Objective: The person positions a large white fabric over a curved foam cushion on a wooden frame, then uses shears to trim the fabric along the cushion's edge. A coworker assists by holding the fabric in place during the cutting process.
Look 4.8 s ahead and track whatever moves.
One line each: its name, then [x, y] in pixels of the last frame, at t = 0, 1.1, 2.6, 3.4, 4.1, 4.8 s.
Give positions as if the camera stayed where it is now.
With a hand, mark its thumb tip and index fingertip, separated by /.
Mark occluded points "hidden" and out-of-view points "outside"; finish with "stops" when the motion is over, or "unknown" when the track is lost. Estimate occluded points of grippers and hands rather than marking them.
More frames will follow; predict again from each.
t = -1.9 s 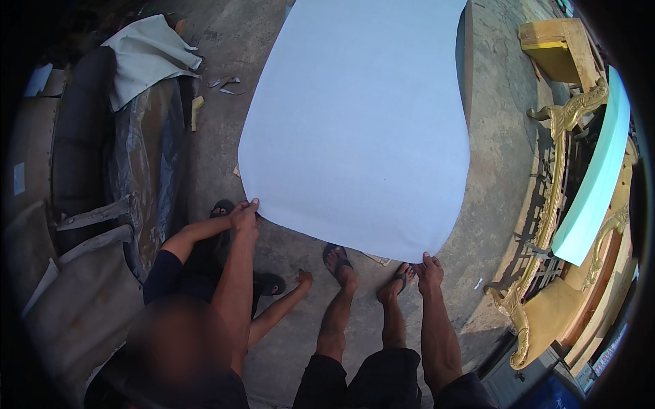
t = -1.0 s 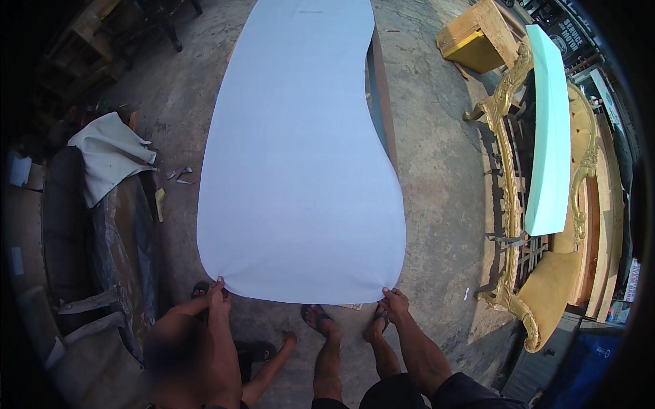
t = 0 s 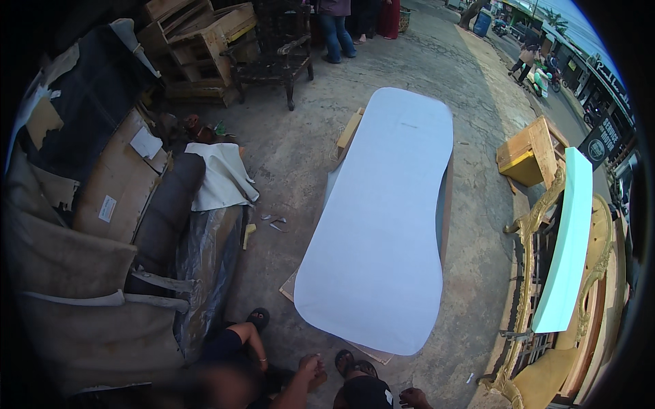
large white fabric: [384, 204] [384, 204] [384, 204] [378, 178] [379, 177] [386, 189]
left hand: [317, 353]/[319, 356] [215, 291]/[217, 294] [331, 165]/[334, 167] [337, 166]/[341, 167] [343, 164]/[347, 166] [346, 165]/[348, 167]
right hand: [402, 392]/[402, 392] [331, 253]/[332, 256] [324, 185]/[326, 186] [334, 181]/[335, 180] [335, 186]/[337, 184] [330, 186]/[333, 187]

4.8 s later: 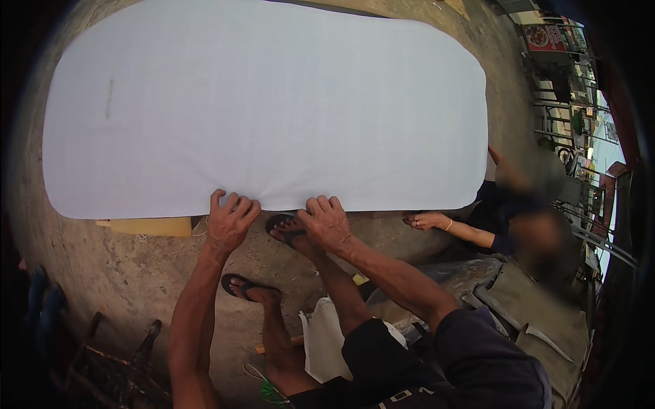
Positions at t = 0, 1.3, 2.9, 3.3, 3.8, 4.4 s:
large white fabric: [266, 110] [408, 134] [336, 100] [347, 104] [252, 120] [252, 120]
left hand: [246, 210]/[252, 203] [214, 210]/[209, 210] [212, 221]/[207, 206] [197, 256]/[191, 251] [293, 308]/[286, 301] [263, 408]/[258, 404]
right hand: [308, 221]/[310, 216] [423, 217]/[420, 214] [453, 228]/[459, 221] [297, 344]/[297, 337] [224, 391]/[223, 383] outside

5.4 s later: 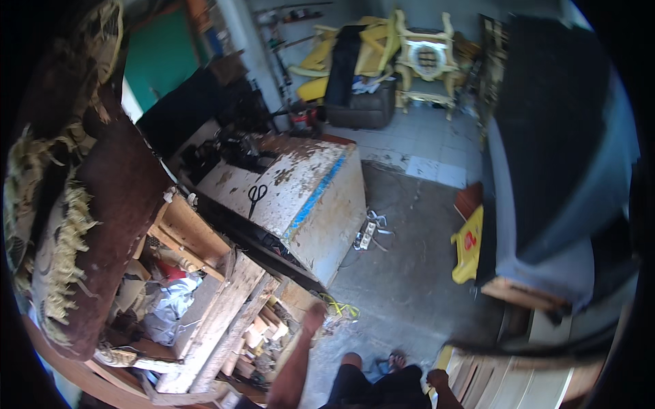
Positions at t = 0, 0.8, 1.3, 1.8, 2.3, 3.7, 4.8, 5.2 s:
black-handled shears: [256, 198] hidden hidden outside hidden hidden hidden hidden
left hand: [321, 307]/[321, 307] [315, 261]/[314, 268] [332, 407]/[333, 407] unknown
right hand: [424, 377]/[425, 378] [385, 261]/[385, 263] [330, 392]/[335, 396] outside unknown

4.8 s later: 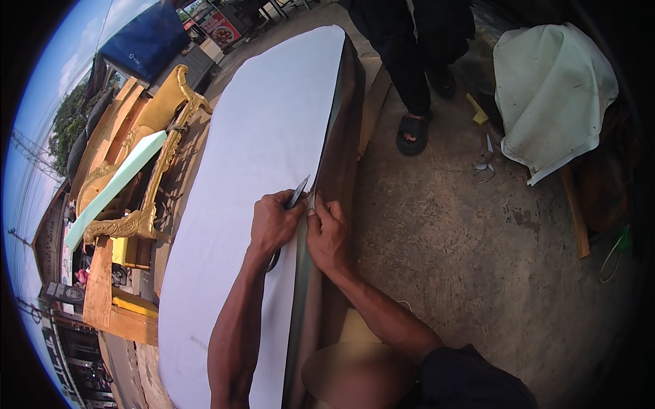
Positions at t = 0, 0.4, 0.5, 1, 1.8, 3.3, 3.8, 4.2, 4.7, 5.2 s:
large white fabric: [251, 194] [248, 197] [250, 199] [247, 206] [251, 206] [246, 271] [246, 271] [233, 296] [223, 325] [223, 325]
black-handled shears: [290, 207] [288, 205] [290, 205] [285, 220] [288, 212] outside [435, 374] outside stops
left hand: [304, 201]/[299, 200] [304, 202]/[303, 199] [305, 203]/[305, 199] [318, 198]/[311, 189] [322, 195]/[311, 193] outside outside outside outside outside
right hand: [312, 215]/[315, 193] [306, 216]/[314, 192] [306, 218]/[316, 192] [325, 210]/[329, 191] [323, 213]/[326, 194] outside/[209, 407] [430, 382]/[445, 369] outside outside outside

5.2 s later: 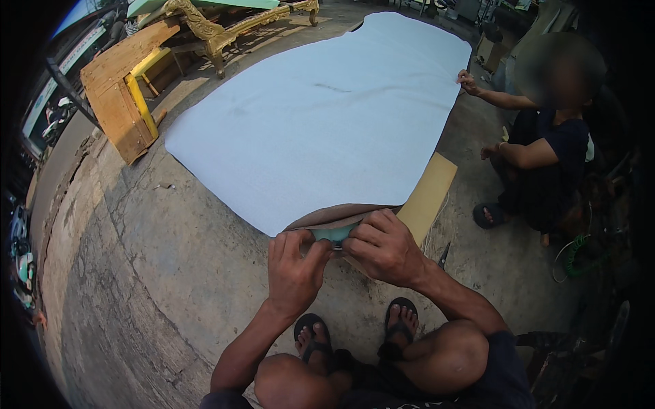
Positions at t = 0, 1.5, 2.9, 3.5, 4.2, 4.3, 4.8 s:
large white fabric: [333, 107] [351, 101] [345, 100] [334, 105] [326, 104] [326, 104] [343, 102]
left hand: [328, 253]/[326, 244] [321, 253]/[321, 250] [317, 259]/[318, 256] [324, 256]/[326, 253] [333, 255]/[332, 250] [333, 255]/[332, 247] [322, 251]/[326, 247]
right hand: [353, 251]/[351, 245] [346, 230]/[341, 222] [429, 155]/[425, 148] [401, 206]/[400, 197] [363, 246]/[364, 240] [363, 248]/[364, 243] [394, 237]/[395, 225]

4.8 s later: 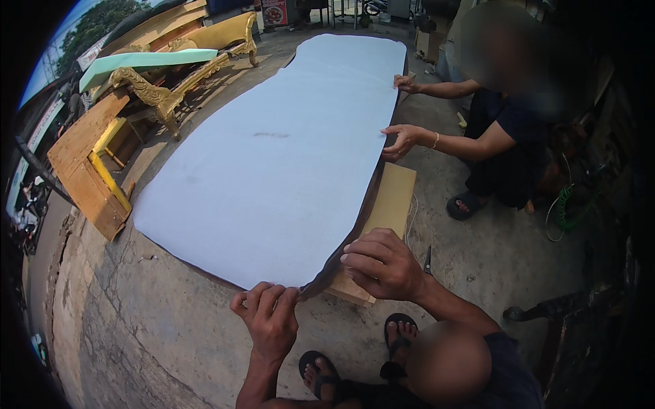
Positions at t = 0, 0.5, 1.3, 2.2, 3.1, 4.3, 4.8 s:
large white fabric: [287, 143] [286, 146] [252, 168] [249, 169] [252, 168] [246, 175] [243, 173]
black-handled shears: [428, 266] [425, 275] [460, 287] [346, 339] [346, 346] stops
right hand: [356, 266]/[353, 255] [422, 285]/[430, 274] [450, 350]/[441, 301] [350, 359]/[358, 365] [344, 361]/[355, 363] [345, 370]/[361, 366] [345, 365]/[362, 363]

